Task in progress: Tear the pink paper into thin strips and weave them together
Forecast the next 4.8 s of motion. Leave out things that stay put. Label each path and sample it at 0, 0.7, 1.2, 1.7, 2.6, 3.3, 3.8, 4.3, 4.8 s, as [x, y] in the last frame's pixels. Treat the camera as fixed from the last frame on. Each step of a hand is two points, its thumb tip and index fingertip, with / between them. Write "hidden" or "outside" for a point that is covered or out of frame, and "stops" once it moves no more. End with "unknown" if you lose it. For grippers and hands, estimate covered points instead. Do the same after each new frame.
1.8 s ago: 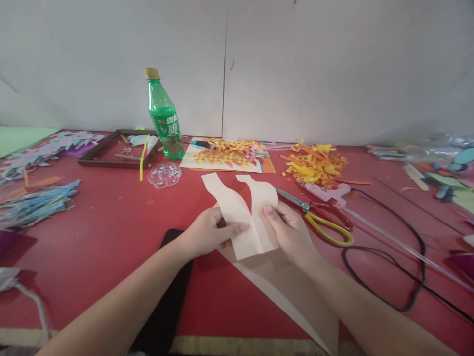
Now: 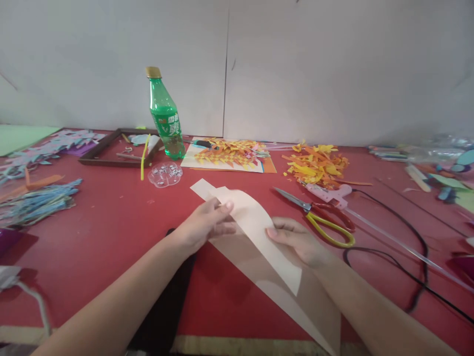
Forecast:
long pale pink paper strip: [262, 226] [258, 205] [283, 222] [291, 227] [286, 211] [324, 212] [330, 209] [323, 201] [315, 200]
left hand: [233, 200]/[236, 206] [217, 197]/[211, 198] [232, 221]/[231, 220] [235, 219]/[234, 219] [242, 224]/[245, 229] [252, 224]/[245, 211] [252, 221]/[245, 222] stops
right hand: [263, 229]/[258, 232] [292, 199]/[294, 198] [240, 242]/[237, 219] [254, 231]/[245, 225] [263, 228]/[255, 222] [255, 221]/[258, 236] [259, 218]/[258, 231] [263, 212]/[264, 229] [264, 212]/[265, 225]

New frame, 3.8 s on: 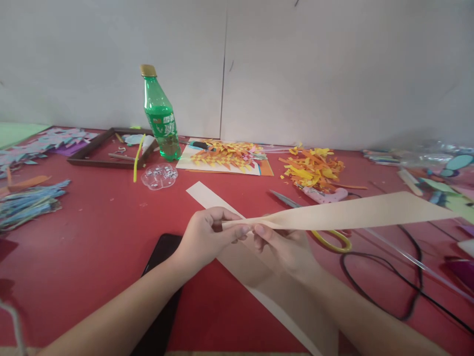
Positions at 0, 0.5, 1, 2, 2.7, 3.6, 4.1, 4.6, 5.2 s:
long pale pink paper strip: [330, 216] [323, 207] [314, 205] [321, 204] [314, 202] [281, 200] [265, 203] [253, 218] [260, 219]
left hand: [249, 227]/[242, 227] [248, 227]/[241, 225] [250, 229]/[241, 228] [248, 237]/[242, 237] [230, 214]/[217, 208] [247, 234]/[242, 216] [246, 241]/[244, 217] [248, 235]/[240, 248] [249, 239]/[240, 249]
right hand: [256, 224]/[256, 237] [260, 217]/[262, 235] [261, 217]/[262, 231] [250, 229]/[252, 244] [275, 204]/[277, 216] [246, 237]/[244, 236] [260, 215]/[265, 226] [252, 231]/[254, 238] [258, 223]/[263, 233]

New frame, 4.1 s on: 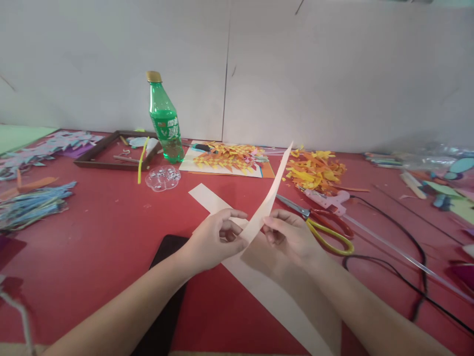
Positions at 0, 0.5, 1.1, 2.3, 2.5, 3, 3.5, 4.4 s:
long pale pink paper strip: [267, 205] [255, 219] [262, 220] [254, 233] [254, 233] [245, 250] [243, 256] [237, 270]
left hand: [248, 243]/[246, 219] [251, 237]/[243, 249] [251, 241]/[243, 250] [249, 242]/[236, 251] [250, 242]/[242, 249] [254, 240]/[243, 250] [254, 241]/[244, 250] [251, 243]/[237, 254]
right hand: [262, 217]/[268, 228] [255, 233]/[257, 239] [261, 225]/[266, 234] [262, 222]/[267, 232] [260, 226]/[264, 234] [254, 233]/[254, 237] [254, 234]/[253, 239] [259, 228]/[264, 234]

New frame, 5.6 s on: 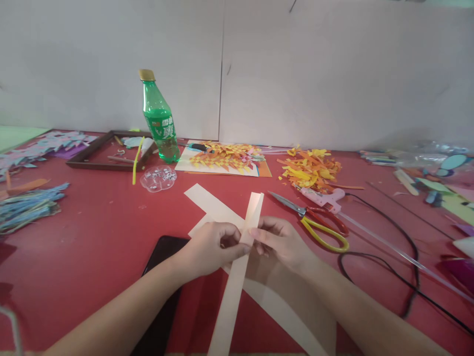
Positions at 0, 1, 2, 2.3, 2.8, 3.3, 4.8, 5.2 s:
long pale pink paper strip: [234, 287] [226, 284] [229, 288] [233, 288] [239, 283] [236, 288] [284, 286] [283, 287]
left hand: [250, 246]/[234, 253] [244, 238]/[243, 238] [237, 255]/[257, 236] [238, 257]/[259, 226] [241, 245]/[251, 207] [241, 262]/[264, 222] [251, 241]/[246, 247] [248, 245]/[246, 250]
right hand: [249, 230]/[249, 237] [254, 222]/[265, 233] [266, 213]/[276, 225] [267, 209]/[272, 221] [245, 242]/[252, 247] [259, 222]/[266, 232] [248, 235]/[247, 239] [248, 237]/[250, 241]

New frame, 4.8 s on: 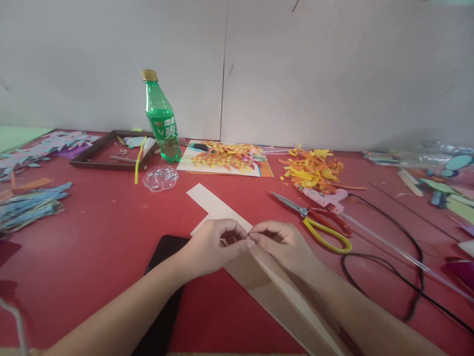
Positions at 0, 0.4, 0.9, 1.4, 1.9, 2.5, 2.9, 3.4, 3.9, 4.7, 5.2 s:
long pale pink paper strip: [287, 287] [286, 288] [279, 294] [279, 295] [279, 295] [279, 280] [267, 272] [262, 266] [257, 259] [230, 223] [223, 209]
left hand: [253, 241]/[248, 247] [251, 245]/[248, 250] [249, 245]/[245, 252] [247, 249]/[246, 253] [249, 245]/[245, 252] [240, 223]/[236, 227] [218, 197]/[214, 202] [250, 234]/[244, 245] [247, 226]/[244, 235] [251, 237]/[247, 243] [236, 213]/[237, 221]
right hand: [251, 235]/[249, 239] [250, 237]/[252, 241] [250, 239]/[254, 242] [252, 244]/[254, 247] [252, 244]/[255, 245] [255, 238]/[258, 240] [255, 241]/[258, 242] [254, 240]/[258, 242] [254, 239]/[256, 240] [255, 241]/[258, 242] [257, 237]/[260, 240]

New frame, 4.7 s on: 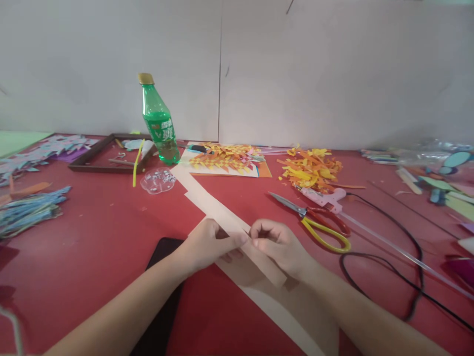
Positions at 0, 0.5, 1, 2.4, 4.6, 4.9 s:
long pale pink paper strip: [228, 224] [221, 211] [189, 194] [261, 281] [278, 292] [270, 295]
left hand: [249, 238]/[245, 244] [234, 214]/[234, 222] [206, 194]/[203, 201] [233, 217]/[223, 213] [251, 255]/[240, 247] [251, 247]/[244, 253]
right hand: [253, 242]/[256, 243] [255, 239]/[258, 241] [258, 234]/[261, 238] [251, 244]/[264, 259] [250, 242]/[242, 233] [248, 239]/[254, 241]

